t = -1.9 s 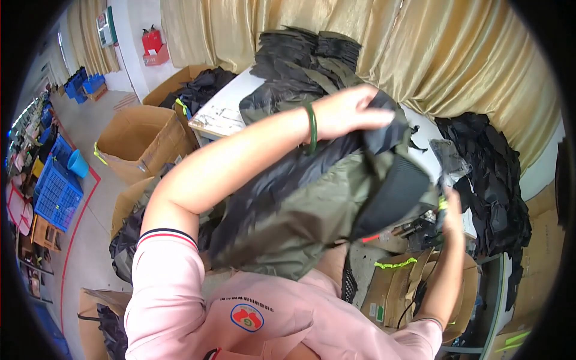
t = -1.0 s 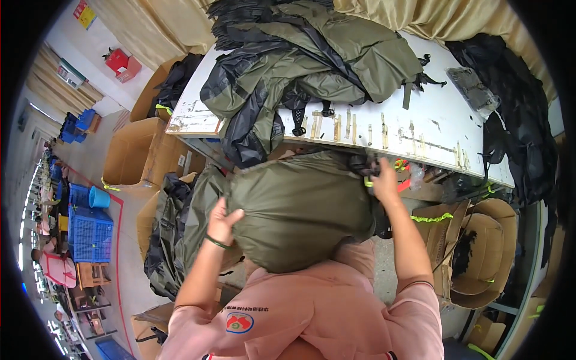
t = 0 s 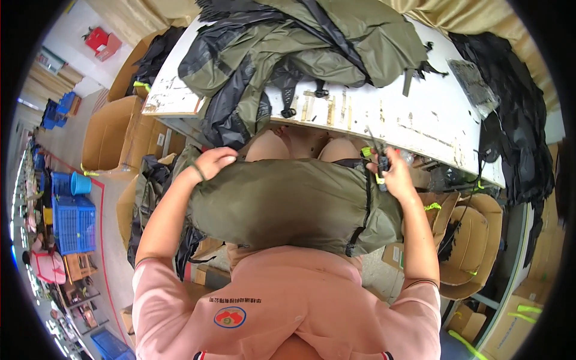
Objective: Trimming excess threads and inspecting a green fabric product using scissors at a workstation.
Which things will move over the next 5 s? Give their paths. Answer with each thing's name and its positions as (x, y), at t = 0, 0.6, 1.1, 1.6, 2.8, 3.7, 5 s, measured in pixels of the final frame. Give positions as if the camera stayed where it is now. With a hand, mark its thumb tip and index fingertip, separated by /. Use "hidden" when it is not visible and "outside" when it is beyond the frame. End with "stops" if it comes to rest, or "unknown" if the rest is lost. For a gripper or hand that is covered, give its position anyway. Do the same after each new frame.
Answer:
black scissors with neon yellow wrap: (381, 160) (383, 177) (366, 162) (314, 177) (296, 185) (295, 180) (300, 170)
olive green and black fabric bag: (292, 205) (281, 217) (273, 216) (263, 224) (260, 230) stops
left hand: (232, 163)/(234, 159) (249, 184)/(246, 179) (251, 177)/(248, 174) (251, 205)/(259, 189) stops
right hand: (375, 168)/(381, 162) (384, 188)/(382, 177) (358, 174)/(372, 160) (329, 186)/(332, 167) (310, 191)/(312, 174) (312, 186)/(316, 170) (309, 185)/(318, 170)

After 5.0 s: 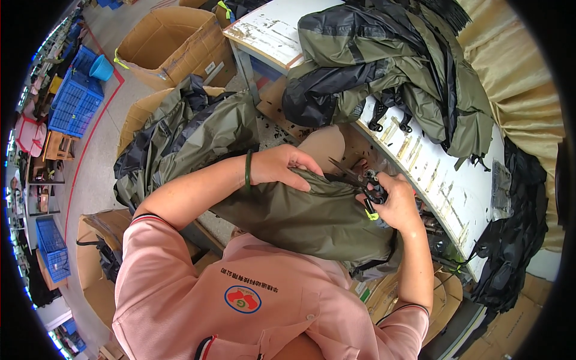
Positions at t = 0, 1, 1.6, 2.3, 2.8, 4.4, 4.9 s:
black scissors with neon yellow wrap: (364, 183) (361, 191) (359, 190) (376, 195) (365, 188) (352, 165) (469, 237)
olive green and black fabric bag: (301, 219) (304, 217) (302, 218) (298, 201) (299, 202) (304, 221) (418, 43)
left hand: (306, 192)/(322, 179) (301, 189)/(316, 178) (304, 189)/(318, 177) (285, 154)/(287, 150) (304, 161)/(317, 149) (338, 183)/(344, 160) (340, 201)/(348, 166)
right hand: (364, 199)/(379, 191) (365, 204)/(379, 196) (359, 206)/(373, 197) (353, 202)/(365, 194) (354, 201)/(372, 193) (338, 191)/(354, 169) unknown

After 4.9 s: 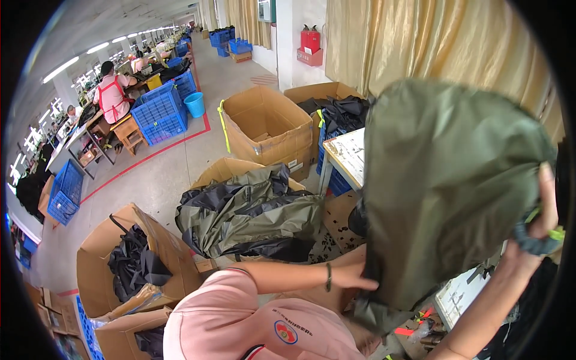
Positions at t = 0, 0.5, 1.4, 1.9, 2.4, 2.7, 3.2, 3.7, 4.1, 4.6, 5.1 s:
black scissors with neon yellow wrap: (468, 319) hidden (419, 324) (406, 349) (418, 336) (415, 334) (418, 339) (416, 336) (420, 338) (423, 335) (424, 327)
olive green and black fabric bag: (445, 189) (439, 198) (363, 288) (363, 303) (369, 307) (367, 307) (369, 308) (368, 309) (367, 310) (366, 311) (364, 306)
left hand: (378, 287)/(389, 265) (370, 112)/(375, 123) (332, 234)/(329, 218) (402, 313)/(407, 311) (401, 316)/(412, 314) (400, 319)/(410, 317) (399, 320)/(409, 318) (398, 322)/(407, 322) (399, 323)/(409, 321) (398, 327)/(407, 324) (385, 292)/(386, 289)

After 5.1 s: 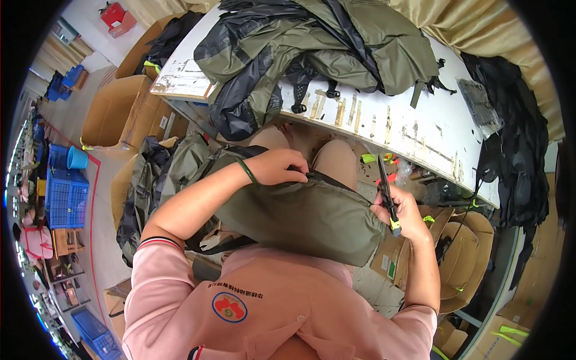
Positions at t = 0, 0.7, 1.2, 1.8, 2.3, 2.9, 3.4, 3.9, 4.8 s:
black scissors with neon yellow wrap: (386, 191) (363, 191) (354, 188) (348, 186) (343, 189) (341, 190) (346, 191) (345, 184) (400, 190)
olive green and black fabric bag: (292, 214) (288, 221) (285, 221) (282, 221) (280, 222) (280, 223) (281, 224) (281, 224) (290, 201)
left hand: (304, 182)/(305, 176) (301, 200)/(303, 186) (301, 197)/(303, 181) (303, 198)/(308, 178) (305, 198)/(310, 177) (306, 199)/(312, 179) (306, 199)/(311, 179) (306, 198)/(313, 176) (252, 173)/(251, 159)
right hand: (375, 212)/(380, 205) (368, 219)/(385, 195) (361, 215)/(367, 190) (358, 213)/(364, 189) (348, 213)/(353, 188) (349, 217)/(360, 193) (351, 216)/(358, 191) (348, 213)/(362, 189) (398, 203)/(403, 191)

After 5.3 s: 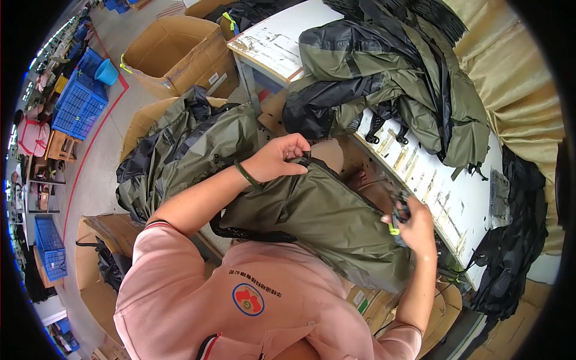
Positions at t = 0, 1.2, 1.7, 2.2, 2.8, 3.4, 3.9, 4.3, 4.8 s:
black scissors with neon yellow wrap: (398, 211) (340, 181) (337, 182) (345, 187) (462, 154) (508, 153) (521, 237) (445, 202) (516, 269)
olive green and black fabric bag: (313, 214) (300, 212) (298, 212) (300, 216) (189, 141) (167, 134) stops
olive green and black fabric bag: (448, 94) (448, 94) (448, 94) (448, 94) (453, 100) (454, 84) (447, 117) (442, 113) (440, 107)
left hand: (306, 175)/(309, 157) (306, 179)/(311, 162) (304, 180)/(311, 163) (305, 181)/(315, 159) (101, 161)/(95, 155) (183, 145)/(173, 140) (432, 95)/(428, 78) (452, 89)/(439, 86) (476, 208)/(487, 203)
right hand: (388, 219)/(408, 215) (339, 203)/(360, 191) (334, 207)/(356, 194) (338, 206)/(359, 194) (446, 153)/(457, 159) (499, 155)/(508, 151) (510, 226)/(516, 231) (437, 193)/(439, 198) (515, 248)/(522, 255)

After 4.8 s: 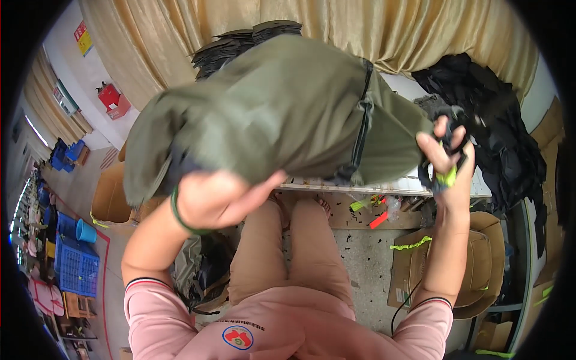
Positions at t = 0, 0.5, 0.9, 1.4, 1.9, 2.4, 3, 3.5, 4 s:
black scissors with neon yellow wrap: (450, 148) (426, 209) (462, 219) (374, 280) (335, 211) (350, 199) (339, 210) (283, 219) (282, 221)
olive green and black fabric bag: (279, 117) (267, 275) (239, 284) (263, 268) (276, 263) (268, 256) (260, 257) (255, 265) (252, 267)
left hand: (264, 173)/(242, 168) (251, 274)/(254, 272) (252, 295)/(255, 288) (242, 294)/(244, 289) (288, 226)/(287, 215) (250, 226)/(246, 218) (245, 237)/(241, 226) stops
right hand: (423, 137)/(442, 132) (408, 213)/(423, 205) (427, 222)/(444, 218) (371, 293)/(373, 286) (337, 220)/(339, 210) (352, 215)/(349, 205) (334, 221)/(346, 207) (292, 234)/(295, 214) (289, 235)/(295, 216)

